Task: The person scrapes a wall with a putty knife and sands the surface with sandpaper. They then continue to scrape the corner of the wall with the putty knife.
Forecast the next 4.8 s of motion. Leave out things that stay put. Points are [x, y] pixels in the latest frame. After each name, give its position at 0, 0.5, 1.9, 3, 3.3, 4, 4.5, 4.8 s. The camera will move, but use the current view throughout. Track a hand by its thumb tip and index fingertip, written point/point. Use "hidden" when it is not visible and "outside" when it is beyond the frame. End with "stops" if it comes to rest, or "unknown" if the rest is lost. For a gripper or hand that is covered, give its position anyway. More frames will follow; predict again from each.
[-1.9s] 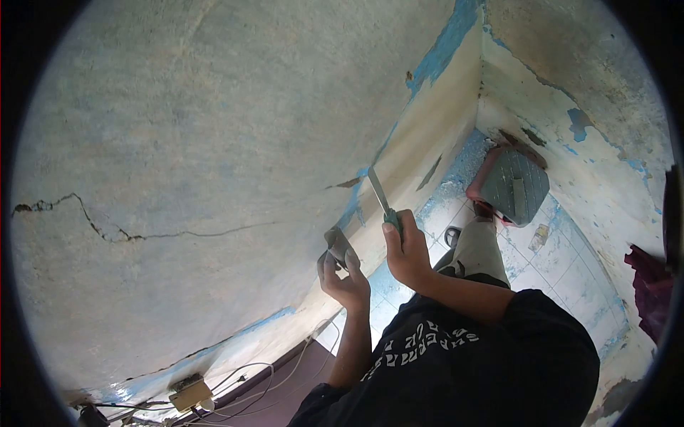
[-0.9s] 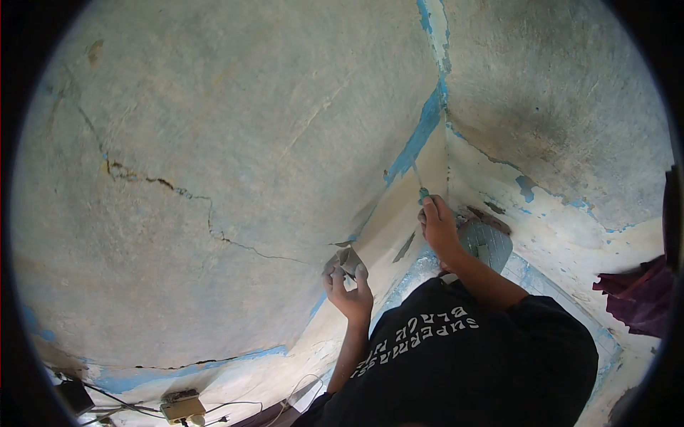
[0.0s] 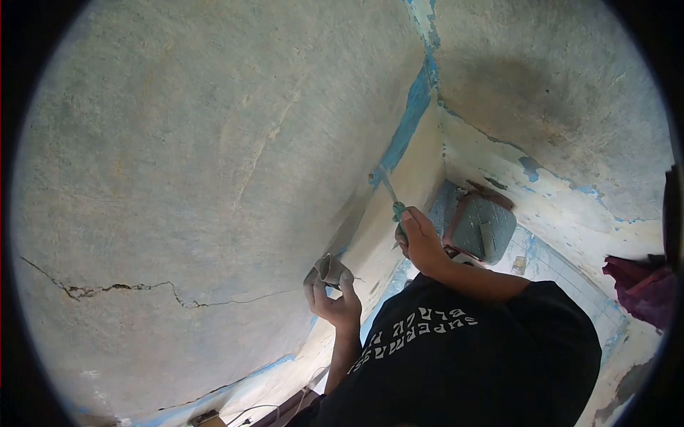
green-handled putty knife: [398, 206] [401, 180] [400, 184] [399, 192] [399, 186] [403, 185] [409, 178] [412, 163]
right hand: [403, 211]/[399, 225] [406, 194]/[397, 207] [405, 191]/[400, 203] [403, 200]/[400, 213] [405, 196]/[402, 206] [408, 193]/[408, 204] [412, 187]/[411, 198] [417, 171]/[416, 177]

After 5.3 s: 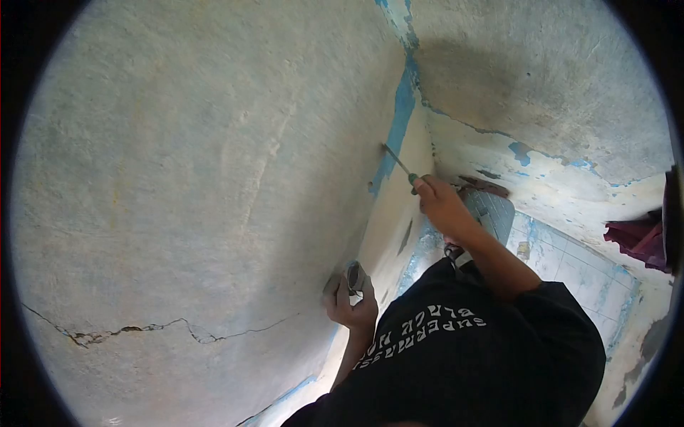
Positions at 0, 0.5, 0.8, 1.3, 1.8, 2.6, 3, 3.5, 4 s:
green-handled putty knife: [411, 177] [409, 177] [409, 171] [408, 180] [410, 168] [408, 179] [416, 148] [413, 163] [411, 172]
right hand: [419, 182]/[418, 194] [415, 183]/[414, 195] [414, 176]/[415, 189] [415, 188]/[415, 203] [417, 172]/[416, 187] [415, 183]/[417, 195] [421, 152]/[423, 164] [420, 168]/[420, 181] [418, 171]/[418, 185]

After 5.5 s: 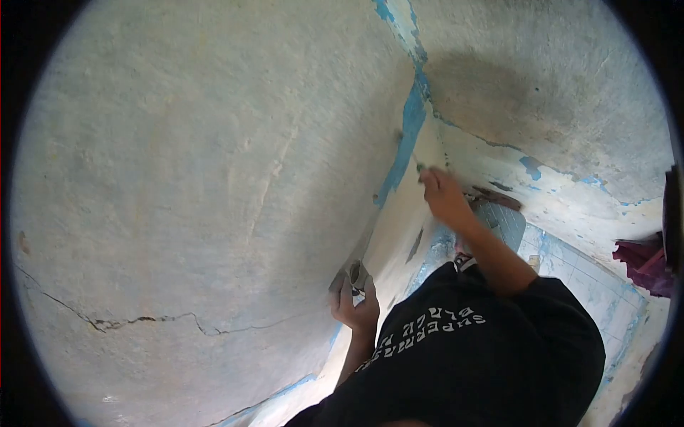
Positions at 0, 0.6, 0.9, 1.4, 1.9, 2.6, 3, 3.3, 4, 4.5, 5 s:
green-handled putty knife: [420, 168] [415, 191] [415, 190] [414, 192] [413, 185] [422, 160] [415, 186] [415, 183] [425, 152] [421, 173] [420, 171]
right hand: [427, 173]/[424, 182] [421, 193]/[422, 205] [422, 195]/[422, 206] [419, 194]/[422, 205] [418, 190]/[418, 201] [427, 170]/[426, 180] [422, 173]/[425, 184] [421, 182]/[421, 191] [429, 158]/[430, 171] [424, 179]/[426, 190] [423, 176]/[424, 183]

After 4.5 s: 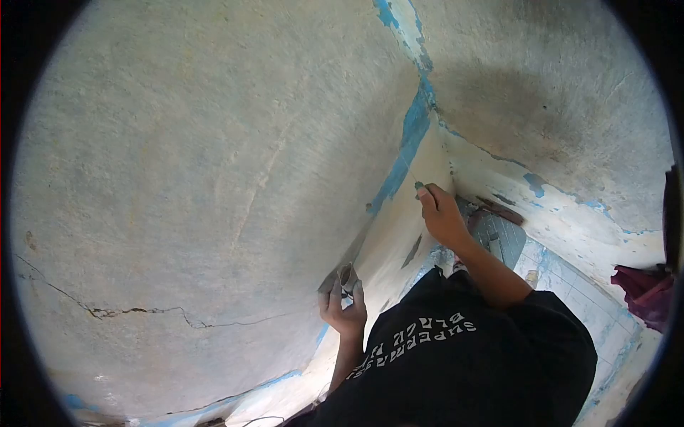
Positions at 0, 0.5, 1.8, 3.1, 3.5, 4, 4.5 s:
green-handled putty knife: [418, 185] [417, 183] [417, 187] [418, 183] [421, 174] [425, 140] [422, 149]
folded gray sandpaper: [346, 279] [341, 280] [335, 280] [344, 268] [346, 266] stops
left hand: [356, 282]/[341, 272] [352, 283]/[336, 276] [345, 284]/[328, 276] [355, 268]/[338, 261] stops
right hand: [420, 191]/[421, 201] [419, 188]/[420, 195] [420, 193]/[423, 197] [418, 189]/[423, 195] [424, 179]/[428, 189] [426, 145]/[431, 156] [421, 155]/[424, 169]

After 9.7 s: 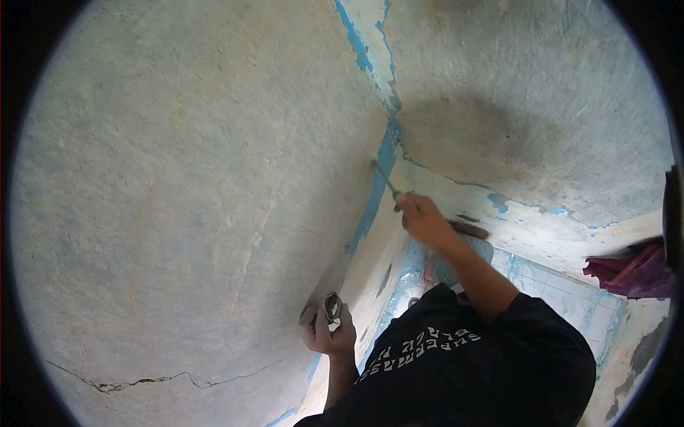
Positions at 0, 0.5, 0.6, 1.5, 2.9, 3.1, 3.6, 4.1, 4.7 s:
green-handled putty knife: [395, 193] [395, 193] [400, 178] [399, 203] [470, 205] [469, 202] [474, 211] [480, 214] [474, 212]
folded gray sandpaper: [332, 309] [331, 308] [331, 306] [337, 283] [386, 136] [384, 149] [374, 156] hidden hidden
left hand: [336, 304]/[322, 301] [339, 305]/[326, 304] [340, 306]/[325, 303] [347, 284]/[331, 280] [385, 155]/[388, 138] [383, 167]/[386, 153] [377, 173]/[379, 161] [385, 176]/[386, 168] [384, 177]/[384, 172]
right hand: [400, 196]/[399, 212] [398, 196]/[398, 211] [404, 182]/[402, 194] [402, 208]/[402, 213] [478, 204]/[478, 219] [478, 198]/[475, 218] [483, 200]/[475, 230] [494, 211]/[479, 229] [486, 212]/[480, 227]

